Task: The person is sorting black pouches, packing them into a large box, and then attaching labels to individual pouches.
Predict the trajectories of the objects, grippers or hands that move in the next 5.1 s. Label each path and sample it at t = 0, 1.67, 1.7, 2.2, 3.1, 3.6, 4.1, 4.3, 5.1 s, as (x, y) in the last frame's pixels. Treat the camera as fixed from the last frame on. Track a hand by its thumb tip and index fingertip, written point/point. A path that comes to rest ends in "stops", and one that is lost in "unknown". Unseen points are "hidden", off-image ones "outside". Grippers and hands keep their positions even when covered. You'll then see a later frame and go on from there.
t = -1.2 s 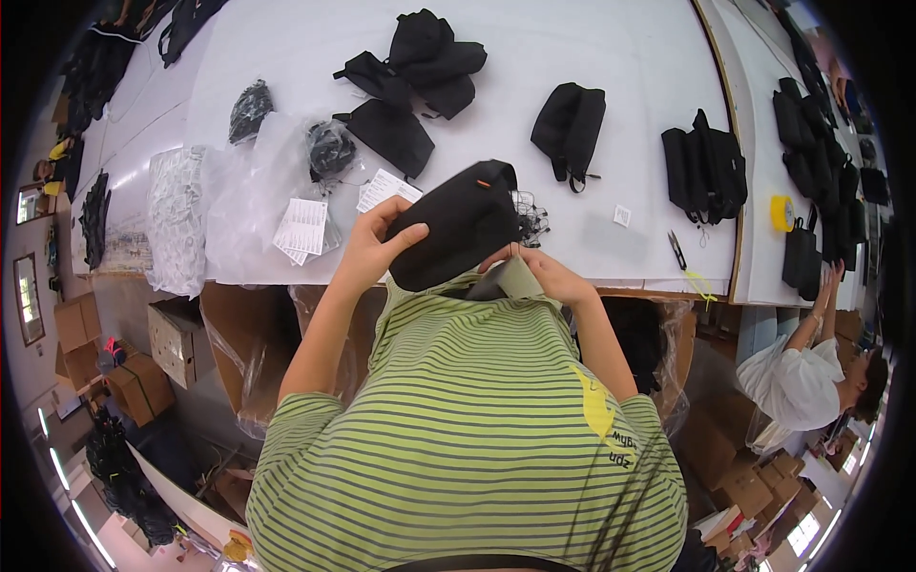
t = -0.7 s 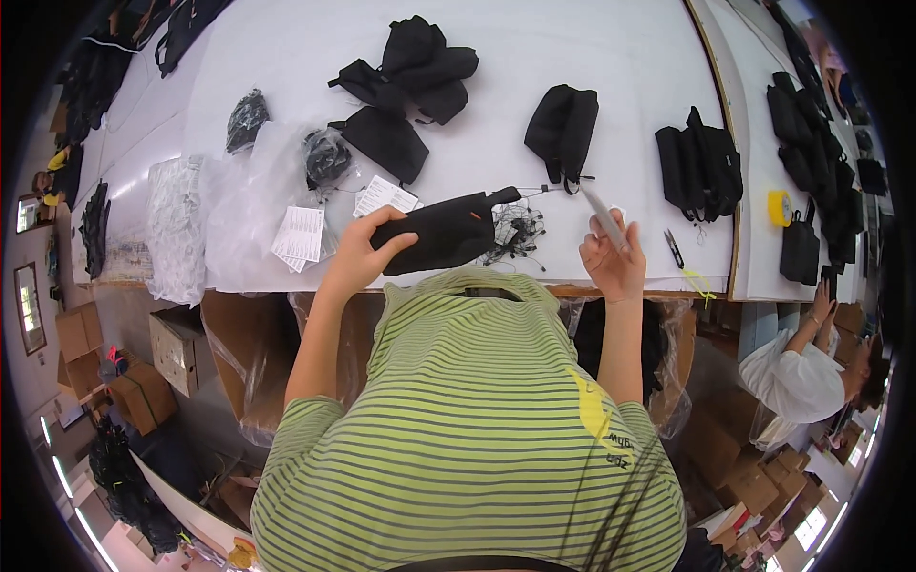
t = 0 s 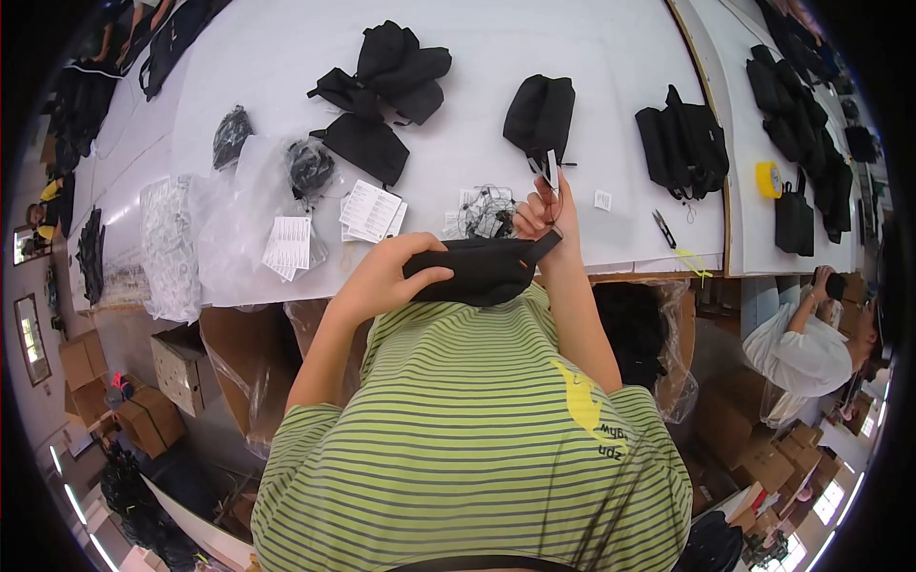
black zippered OSMO pouch: (472, 270) (513, 292) (504, 283) (506, 277) (412, 197) (457, 209) (458, 219) (415, 194) (463, 219)
left hand: (446, 275)/(439, 255) (509, 270)/(513, 259) (496, 237)/(497, 225) (457, 193)/(448, 183) (427, 214)/(422, 184) (462, 221)/(458, 189) (462, 216)/(472, 199) (406, 184)/(426, 175) (409, 218)/(388, 176)
right hand: (560, 168)/(533, 176) (528, 310)/(550, 303) (527, 311)/(550, 303) (533, 310)/(551, 306) (472, 242)/(487, 243) (516, 201)/(499, 195) (496, 215)/(501, 201) (478, 275)/(480, 262) (530, 231)/(533, 187)

